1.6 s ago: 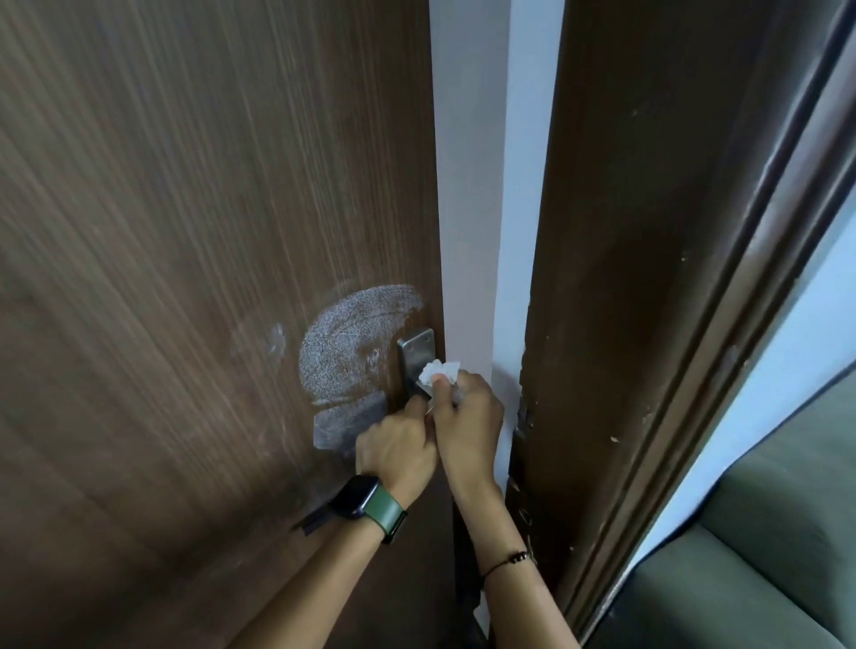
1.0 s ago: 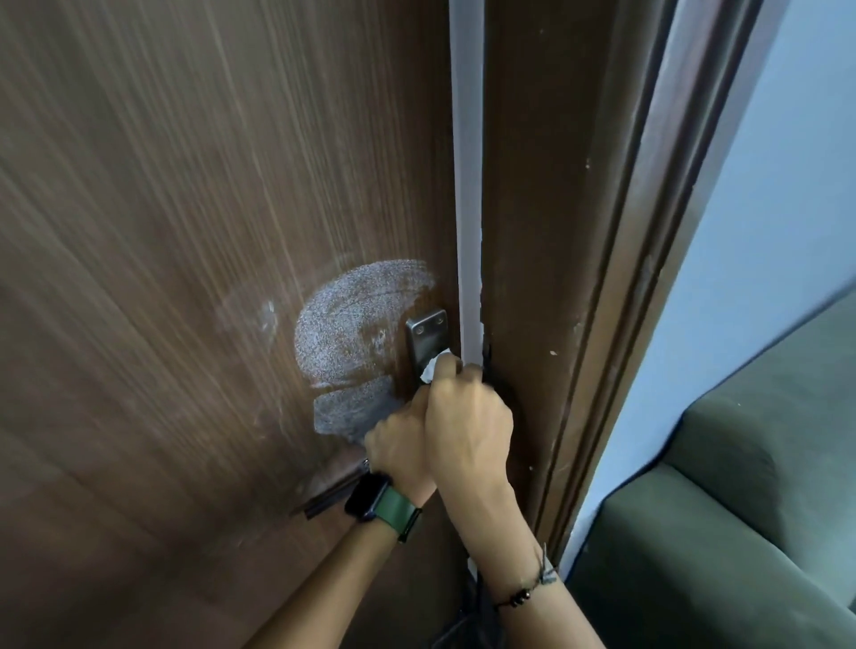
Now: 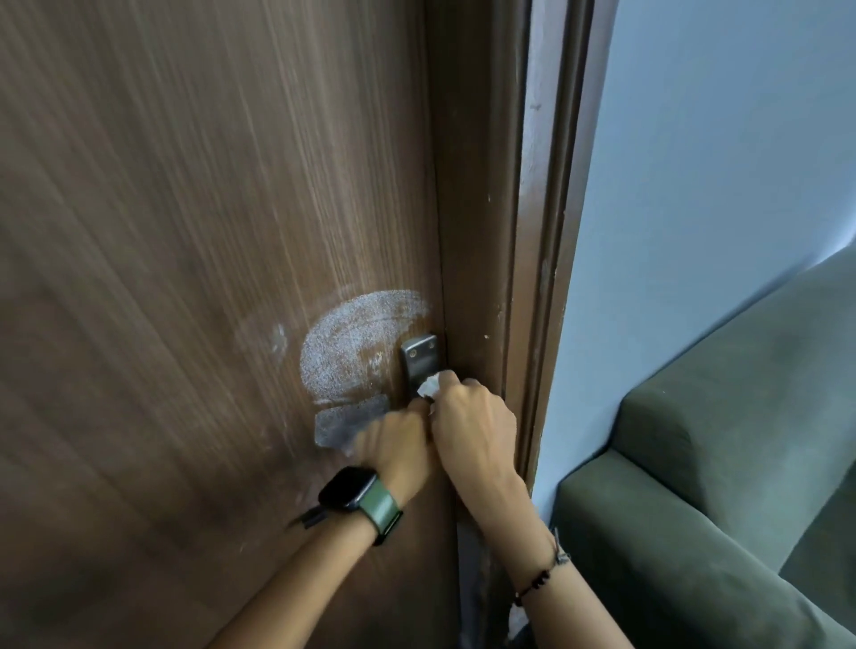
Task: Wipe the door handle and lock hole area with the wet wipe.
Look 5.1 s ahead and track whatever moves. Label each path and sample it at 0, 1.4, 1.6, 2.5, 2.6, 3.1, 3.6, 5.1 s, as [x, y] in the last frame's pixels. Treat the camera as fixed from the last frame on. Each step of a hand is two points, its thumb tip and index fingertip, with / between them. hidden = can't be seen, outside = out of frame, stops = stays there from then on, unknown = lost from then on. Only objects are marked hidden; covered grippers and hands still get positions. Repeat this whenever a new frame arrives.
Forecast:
white wet wipe: [429, 387] [399, 308] [397, 306] [376, 332] [376, 366] [380, 314] [361, 300] [322, 370]
brown wooden door: [234, 314] outside stops
left hand: [429, 412]/[426, 404] [364, 380]/[374, 351] [352, 398]/[363, 372] [346, 401]/[356, 376] [343, 406]/[355, 382] [342, 409]/[354, 384] [336, 412]/[346, 386] [289, 437]/[306, 442]
right hand: [444, 388]/[442, 384] [408, 325]/[400, 319] [412, 324]/[400, 325] [386, 349]/[370, 352] [384, 387]/[374, 386] [394, 328]/[382, 329] [372, 305]/[364, 317] [333, 385]/[328, 389]

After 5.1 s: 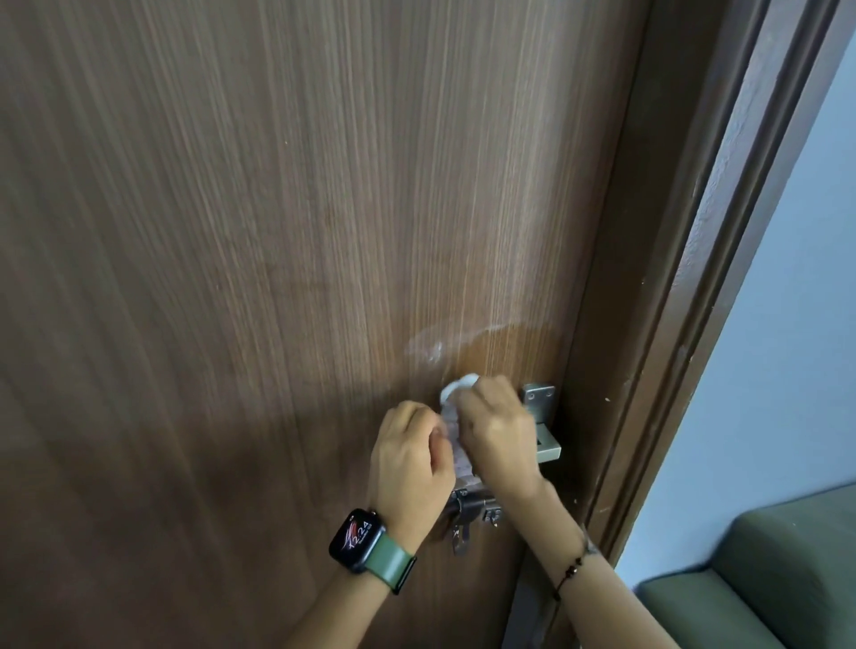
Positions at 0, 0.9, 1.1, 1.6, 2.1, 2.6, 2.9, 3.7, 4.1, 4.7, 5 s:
white wet wipe: [457, 388] [453, 372] [422, 397] [420, 416] [435, 439] [478, 417] [476, 425] [471, 439] [508, 402] [453, 424] [455, 435]
left hand: [432, 431]/[439, 440] [410, 452]/[421, 458] [415, 446]/[419, 456] [409, 449]/[415, 458] [410, 460]/[419, 469] [406, 452]/[419, 455] [412, 457]/[423, 457] [450, 443]/[468, 434] [421, 429]/[444, 414] [402, 432]/[430, 426] [396, 430]/[424, 430]
right hand: [462, 403]/[459, 405] [462, 372]/[458, 384] [429, 396]/[423, 402] [426, 429]/[421, 427] [445, 447]/[448, 445] [495, 415]/[486, 416] [496, 416]/[489, 426] [478, 445]/[476, 431] [519, 406]/[519, 392] [441, 439]/[442, 440] [458, 435]/[449, 447]

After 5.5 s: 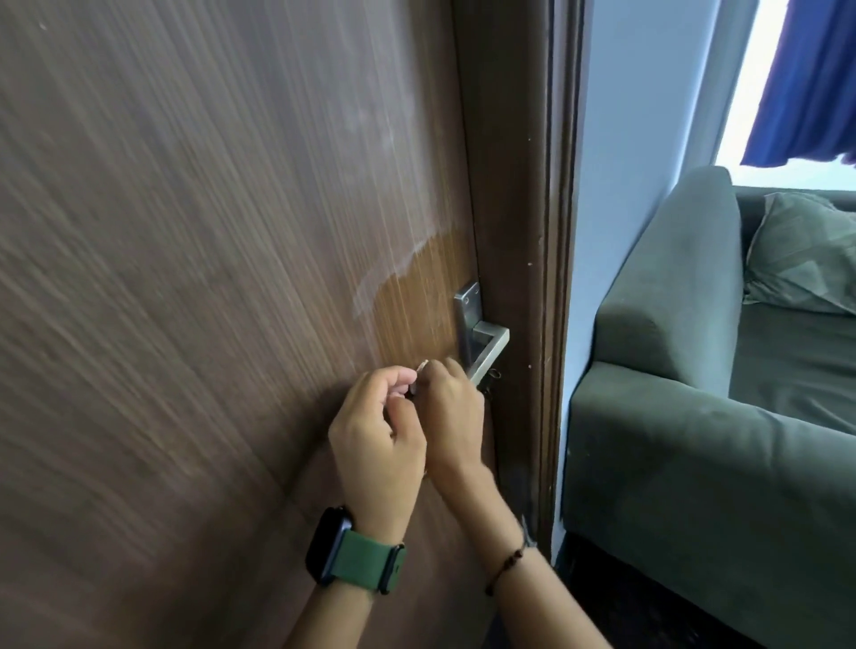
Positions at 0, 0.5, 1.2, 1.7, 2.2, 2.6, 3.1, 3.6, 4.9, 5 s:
white wet wipe: [421, 367] [422, 365] [461, 366] [449, 360] [464, 354] [421, 390] [459, 351] [472, 383] [451, 396] [430, 424]
left hand: [388, 393]/[412, 372] [366, 417]/[394, 356] [360, 418]/[395, 361] [369, 403]/[403, 350] [375, 377]/[409, 322] [381, 367]/[412, 313] [377, 360]/[411, 307] [399, 354]/[427, 313] [378, 371]/[408, 328] [380, 368]/[408, 329]
right hand: [418, 380]/[422, 384] [435, 363]/[432, 363] [462, 395]/[466, 370] [444, 366]/[445, 358] [472, 353]/[474, 352] [412, 415]/[409, 400] [457, 359]/[465, 340] [468, 389]/[470, 378] [462, 400]/[456, 406] [432, 431]/[427, 438]

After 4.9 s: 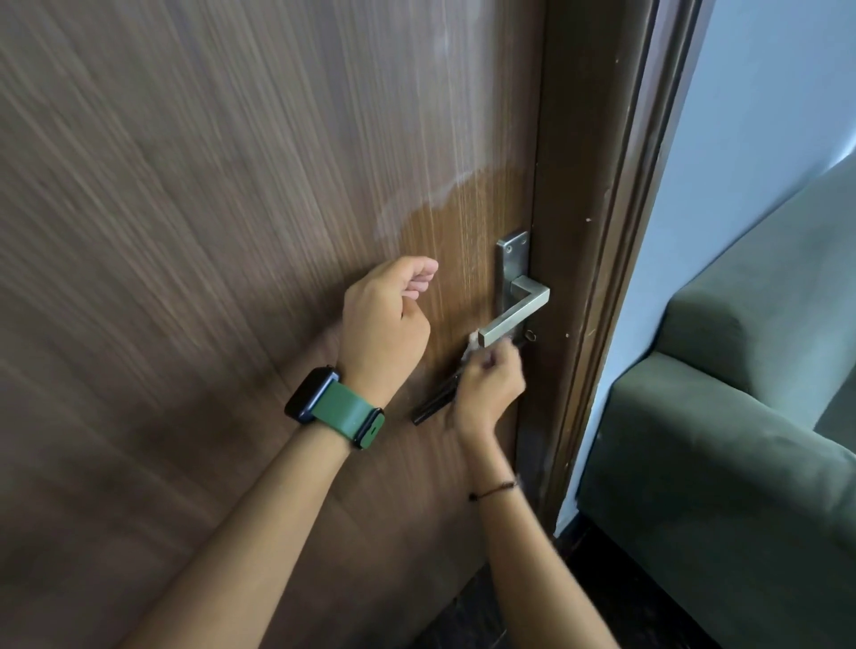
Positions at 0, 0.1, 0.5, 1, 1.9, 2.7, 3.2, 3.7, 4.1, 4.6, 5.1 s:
white wet wipe: [472, 345] [445, 366] [525, 328] [513, 339] [527, 334] [509, 334] [521, 323] [519, 334] [503, 331] [511, 331] [457, 354]
left hand: [389, 297]/[429, 262] [392, 295]/[430, 262] [401, 297]/[441, 263] [442, 292]/[480, 259] [463, 289]/[500, 259] [456, 290]/[491, 259] [450, 286]/[481, 257] [459, 307]/[492, 281] [440, 315]/[474, 290] [423, 315]/[459, 286] [410, 322]/[444, 288]
right hand: [483, 352]/[474, 356] [446, 374]/[438, 379] [526, 329]/[520, 322] [519, 339]/[512, 329] [540, 342]/[540, 330] [508, 335]/[513, 324] [529, 320]/[524, 315] [535, 340]/[526, 338] [512, 333]/[505, 331] [519, 337]/[511, 331] [459, 367]/[455, 359]

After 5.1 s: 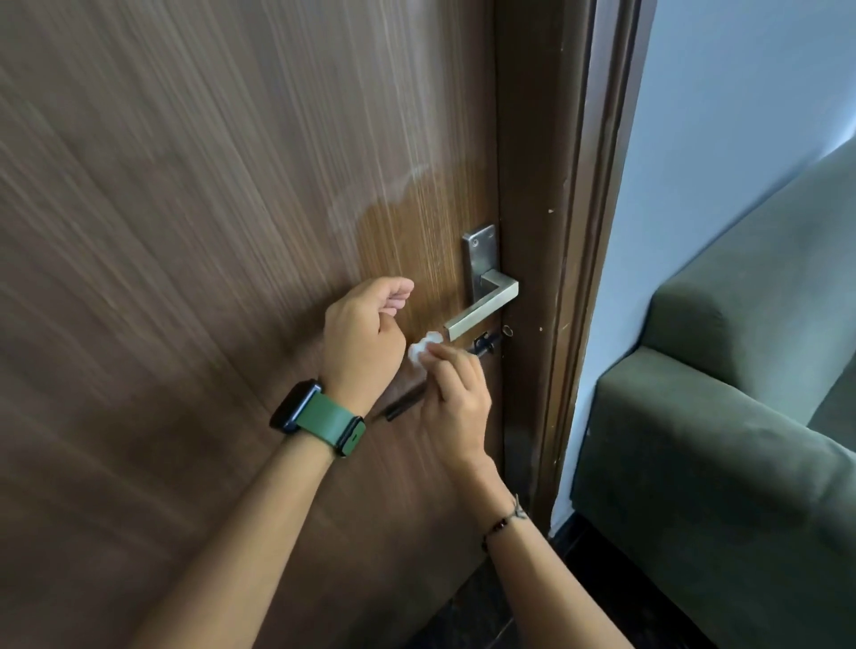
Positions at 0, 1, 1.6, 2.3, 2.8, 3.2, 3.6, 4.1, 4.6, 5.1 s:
white wet wipe: [425, 348] [401, 294] [416, 222] [403, 269] [460, 209] [424, 233] [381, 233] [368, 225] [400, 318] [432, 270]
left hand: [368, 315]/[404, 281] [339, 327]/[367, 275] [346, 324]/[369, 268] [350, 328]/[371, 272] [363, 315]/[385, 263] [372, 306]/[394, 255] [365, 316]/[382, 263] [359, 315]/[373, 262] [374, 325]/[393, 282] [377, 333]/[398, 293]
right hand: [427, 361]/[424, 354] [415, 267]/[418, 289] [446, 213]/[440, 221] [427, 255]/[430, 265] [483, 204]/[473, 215] [443, 227]/[444, 228] [391, 212]/[385, 227] [371, 218]/[369, 237] [409, 326]/[412, 324] [452, 258]/[442, 262]

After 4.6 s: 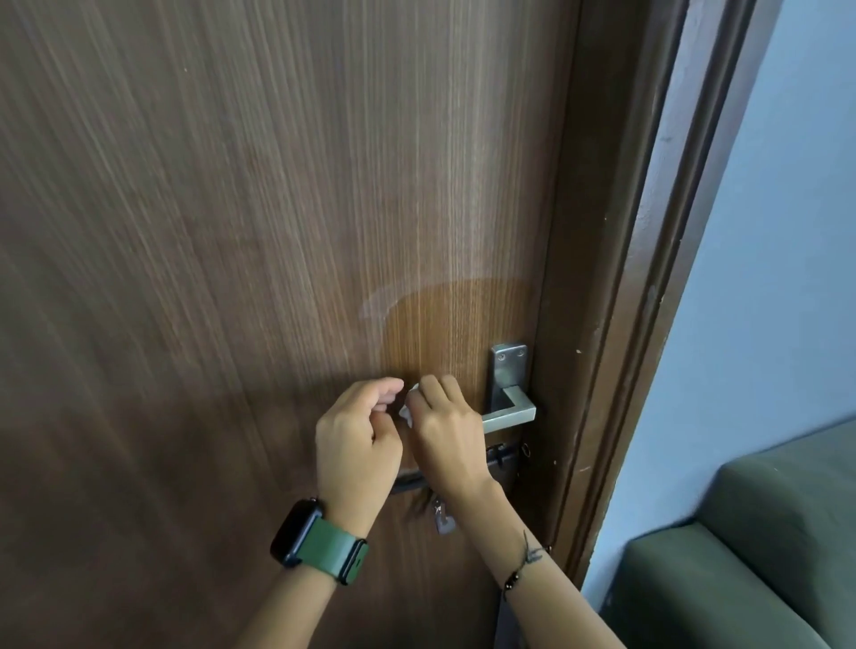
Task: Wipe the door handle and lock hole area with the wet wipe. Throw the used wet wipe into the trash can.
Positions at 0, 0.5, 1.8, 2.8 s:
white wet wipe: [408, 407] [449, 373] outside outside
left hand: [367, 411]/[399, 377] [371, 417]/[403, 387] outside unknown
right hand: [414, 417]/[415, 416] [471, 367]/[461, 368] outside unknown

